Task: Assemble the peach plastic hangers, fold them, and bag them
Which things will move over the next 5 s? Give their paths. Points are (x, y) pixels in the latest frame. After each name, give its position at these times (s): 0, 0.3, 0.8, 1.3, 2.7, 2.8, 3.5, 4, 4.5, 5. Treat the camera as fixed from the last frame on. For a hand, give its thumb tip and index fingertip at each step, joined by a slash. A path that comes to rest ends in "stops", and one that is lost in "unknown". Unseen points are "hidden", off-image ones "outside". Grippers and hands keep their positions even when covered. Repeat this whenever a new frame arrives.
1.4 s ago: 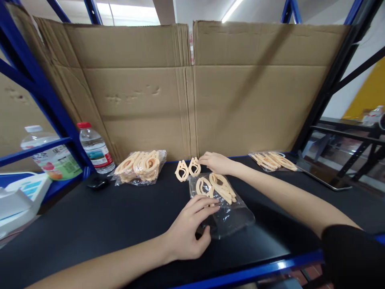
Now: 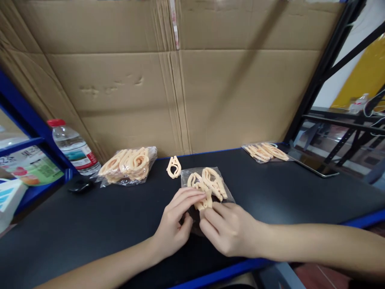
peach folded plastic hanger: (203, 195) (197, 183) (193, 182) hidden hidden hidden hidden hidden hidden hidden
peach folded plastic hanger: (174, 167) (174, 167) (174, 167) (174, 167) (244, 214) (231, 231) (204, 183) hidden hidden hidden
clear plastic bag of peach hangers: (208, 195) (205, 194) (203, 194) (203, 195) (206, 198) (208, 196) (204, 198) (208, 198) (206, 192) (202, 187)
left hand: (189, 212)/(209, 199) (189, 214)/(209, 200) (189, 221)/(211, 203) (190, 223)/(212, 205) (194, 215)/(210, 201) (195, 215)/(211, 199) (196, 216)/(208, 205) (190, 221)/(199, 209) (182, 214)/(186, 217) (180, 205)/(177, 213)
right hand: (205, 222)/(209, 225) (201, 212)/(198, 207) (202, 211)/(198, 208) (212, 222)/(207, 225) (277, 237)/(262, 234) (261, 259)/(251, 266) (218, 199)/(219, 200) (211, 188)/(196, 181) (241, 204)/(228, 187) (230, 197)/(235, 199)

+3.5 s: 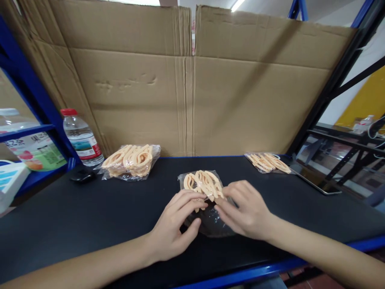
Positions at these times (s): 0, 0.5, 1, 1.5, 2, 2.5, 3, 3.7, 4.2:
clear plastic bag of peach hangers: (206, 201) (209, 201) (208, 195) (204, 190) (203, 188) (202, 187) (200, 188) (140, 165) (131, 152)
left hand: (196, 218)/(210, 208) (189, 223)/(200, 211) (182, 214)/(186, 218) (180, 205)/(177, 213) (181, 196)/(177, 198) (185, 213)/(185, 202) (178, 203)/(182, 207) (107, 143)/(111, 146) unknown
right hand: (220, 203)/(220, 204) (212, 192)/(198, 183) (241, 212)/(229, 193) (231, 203)/(236, 205) (224, 186)/(227, 186) (225, 210)/(220, 194) (228, 196)/(225, 199) (159, 134)/(158, 136) (150, 133)/(154, 132)

